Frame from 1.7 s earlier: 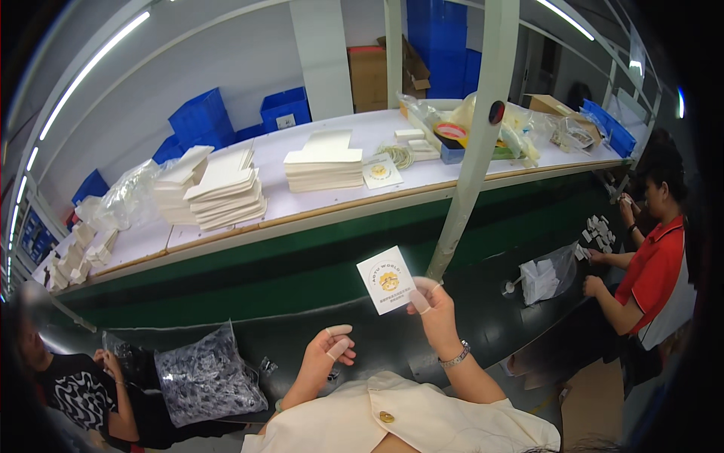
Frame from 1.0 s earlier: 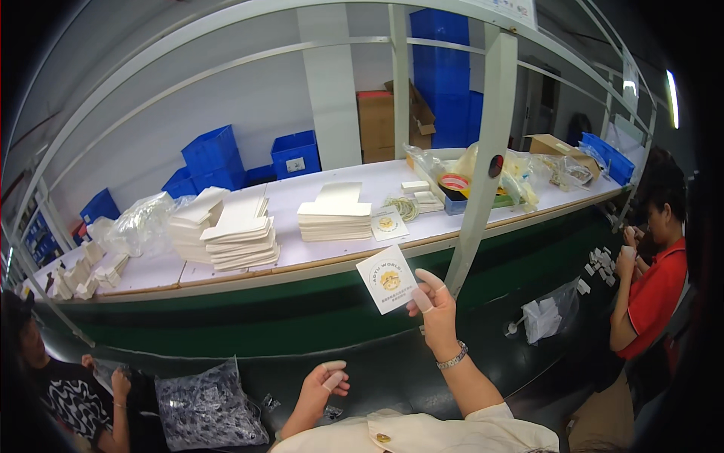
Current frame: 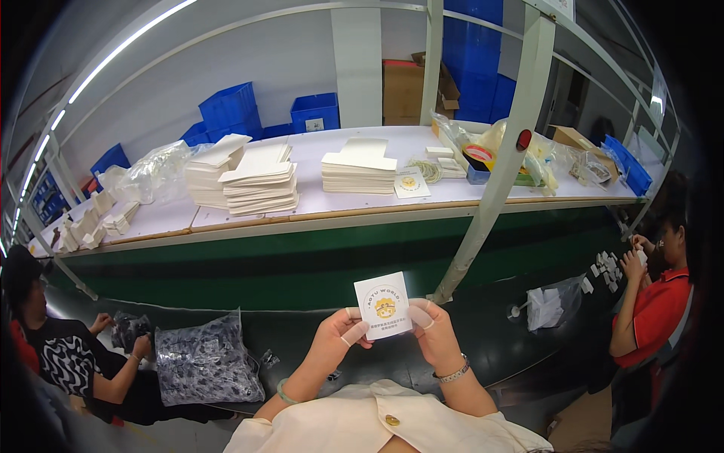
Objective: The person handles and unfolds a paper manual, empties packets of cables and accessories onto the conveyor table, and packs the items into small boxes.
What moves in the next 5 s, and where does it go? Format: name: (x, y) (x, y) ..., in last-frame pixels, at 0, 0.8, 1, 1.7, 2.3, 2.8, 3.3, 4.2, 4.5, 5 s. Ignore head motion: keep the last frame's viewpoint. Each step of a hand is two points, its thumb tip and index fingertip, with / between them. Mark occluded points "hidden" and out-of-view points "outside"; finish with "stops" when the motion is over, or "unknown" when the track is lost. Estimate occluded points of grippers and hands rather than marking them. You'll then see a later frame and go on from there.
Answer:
white folded paper manual with yellow logo: (384, 306) (386, 312) (383, 311) (368, 300) (372, 301) (368, 306) (363, 314) (372, 319) (377, 315) (371, 318)
left hand: (366, 326)/(370, 318) (363, 328)/(362, 314) (357, 327)/(356, 320) (303, 307)/(306, 307) (308, 308)/(312, 308) (319, 310)/(322, 311) (339, 317)/(342, 316) (354, 327)/(360, 327) (352, 325)/(360, 326) (351, 334)/(355, 336)
right hand: (414, 309)/(403, 305) (407, 321)/(406, 318) (407, 321)/(406, 318) (434, 306)/(431, 303) (432, 307)/(429, 302) (433, 308)/(419, 306) (396, 316)/(382, 302) (388, 325)/(385, 315) (392, 322)/(390, 313) (385, 330)/(386, 315)

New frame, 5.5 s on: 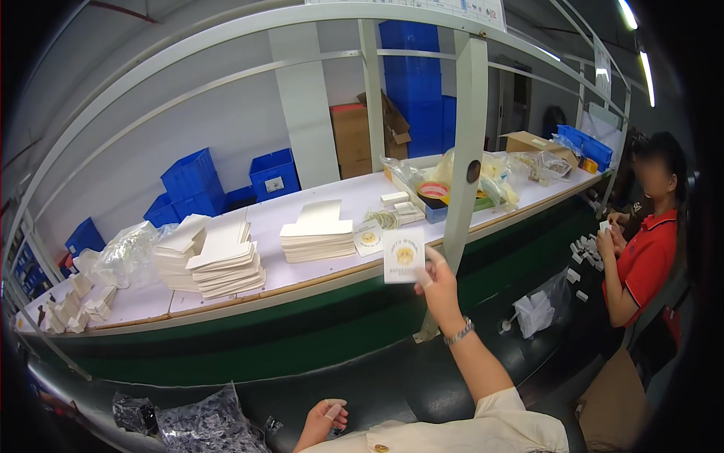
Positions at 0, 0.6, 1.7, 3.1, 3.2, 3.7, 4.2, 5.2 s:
white folded paper manual with yellow logo: (404, 256) (358, 213) hidden hidden hidden hidden hidden hidden
second white folded manual with yellow logo: (370, 240) (370, 240) (370, 199) (367, 215) stops
left hand: (339, 407)/(345, 405) (330, 410)/(335, 407) (333, 411)/(337, 408) (352, 425)/(356, 424) (354, 426)/(358, 425) (351, 427)/(356, 425) (329, 418)/(332, 416) (343, 422)/(346, 420)
right hand: (417, 270)/(420, 249) (377, 225)/(390, 216) (375, 192)/(379, 193) outside outside (557, 439)/(544, 442) (374, 194)/(365, 193) (618, 270)/(518, 163)

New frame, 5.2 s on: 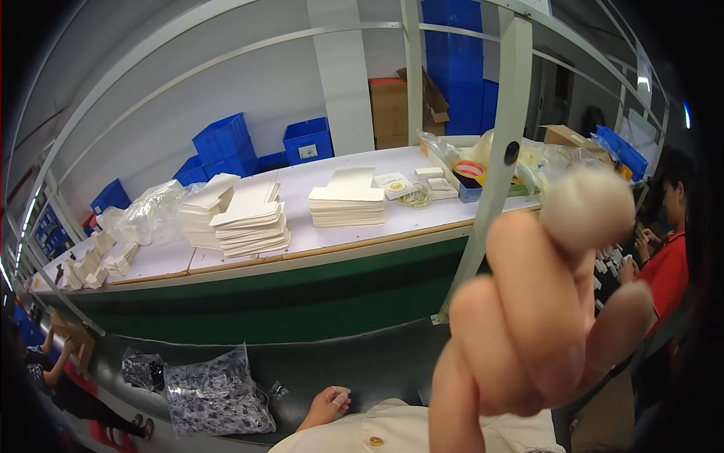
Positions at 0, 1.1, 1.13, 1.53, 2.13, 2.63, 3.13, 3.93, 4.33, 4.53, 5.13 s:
small clear accessory packet: hidden hidden hidden (339, 401) (339, 401) (335, 402) (355, 393) (322, 415) (300, 389) (295, 386) (302, 385)
short black cable: hidden hidden hidden hidden hidden (425, 395) (373, 401) hidden hidden hidden hidden
left hand: (345, 395)/(348, 393) (341, 397)/(345, 395) (342, 396)/(345, 394) (356, 360)/(353, 337) (323, 385)/(322, 380) (337, 412)/(327, 400) (356, 399)/(352, 396) (331, 414)/(326, 416) (232, 412)/(228, 408) (176, 400)/(174, 398) (156, 379)/(151, 369)
right hand: (655, 250)/(559, 107) (449, 366)/(435, 364) (418, 350)/(406, 345) (404, 384)/(409, 370) (423, 397)/(424, 390) (423, 397)/(426, 392) (375, 395)/(374, 388) (328, 408)/(326, 406) (315, 384)/(316, 382) (311, 383)/(310, 381) (316, 384)/(323, 382)

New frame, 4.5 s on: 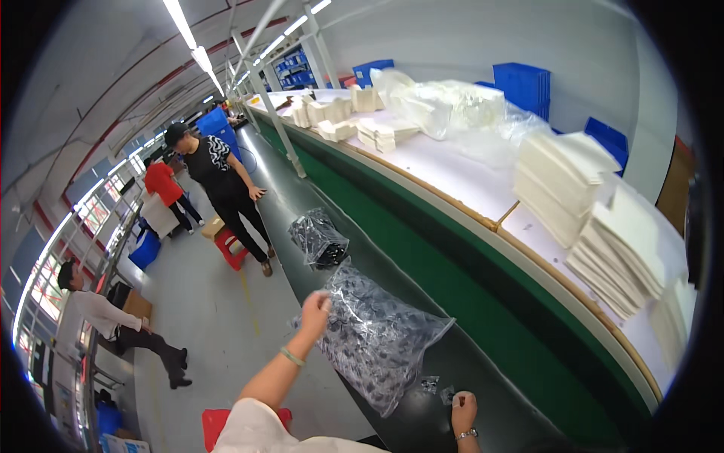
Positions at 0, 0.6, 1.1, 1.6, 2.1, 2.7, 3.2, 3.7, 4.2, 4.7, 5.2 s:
small clear accessory packet: (448, 396) (451, 396) (452, 402) (448, 390) (451, 391) outside outside outside outside outside outside
bunch of black cables: hidden (334, 253) (334, 253) (335, 256) (345, 233) (484, 418) (495, 447) (496, 447) (499, 422) (464, 409) (458, 406)
left hand: (329, 301)/(329, 296) (327, 253)/(330, 241) (325, 264)/(332, 244) (332, 266)/(332, 252) (344, 246)/(342, 228) (472, 428)/(485, 412) (481, 448)/(503, 440) (482, 447)/(505, 437) (487, 432)/(498, 414) (466, 405)/(473, 373) (454, 441)/(457, 428)
right hand: (457, 399)/(459, 397) (460, 406)/(464, 408) (463, 410)/(462, 410) (459, 398)/(461, 401) (458, 397)/(460, 396) outside outside outside outside outside outside

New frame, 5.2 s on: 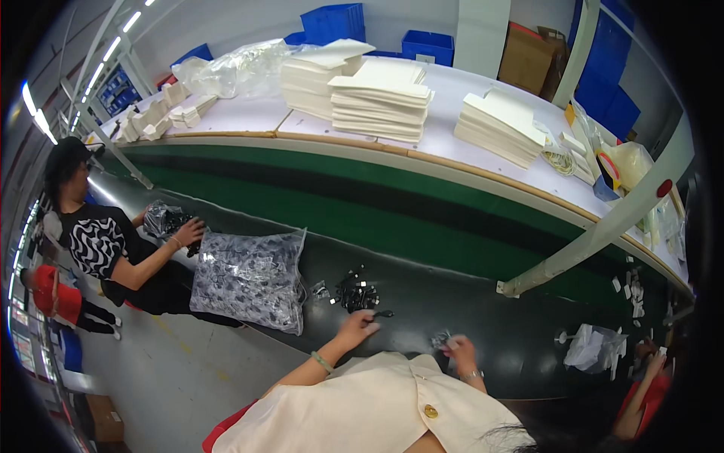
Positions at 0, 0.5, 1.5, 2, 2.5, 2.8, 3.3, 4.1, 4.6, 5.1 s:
small clear accessory packet: (441, 341) (406, 337) (429, 342) (428, 342) (431, 340) (427, 335) stops
short black cable: (382, 315) (401, 332) hidden hidden hidden hidden hidden hidden hidden hidden
few small clear accessory packets: hidden hidden hidden hidden (315, 279) (304, 279) (202, 248) (222, 216) stops
left hand: (377, 327)/(373, 316) (400, 337)/(399, 335) (297, 289)/(297, 274) (306, 284)/(308, 275) (314, 284)/(313, 280) (302, 279)/(298, 272) (195, 242)/(191, 242) (241, 244)/(246, 242) (301, 293)/(293, 278) (298, 296)/(295, 282)
right hand: (450, 341)/(449, 341) (408, 331)/(409, 331) (438, 341)/(437, 341) (437, 339)/(436, 341) (439, 338)/(439, 339) (435, 333)/(435, 333) (432, 332)/(432, 334) stops

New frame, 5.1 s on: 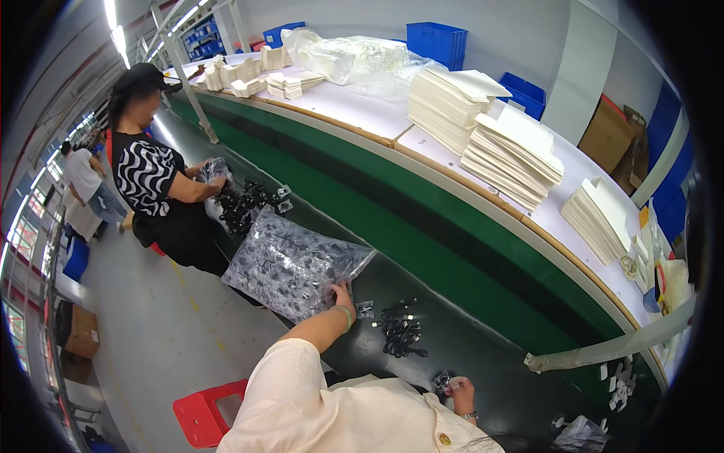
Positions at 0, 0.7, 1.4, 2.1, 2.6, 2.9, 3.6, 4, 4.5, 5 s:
handful of small clear accessory packets: hidden hidden (364, 303) (284, 223) (257, 216) (265, 205) (287, 197) stops
left hand: (337, 304)/(339, 289) (344, 305)/(345, 287) (355, 296)/(359, 295) (287, 223)/(280, 216) (246, 209)/(242, 209) (243, 200)/(249, 207) (349, 279)/(353, 277) (371, 315)/(374, 312) (344, 291)/(344, 272) (337, 293)/(341, 273)

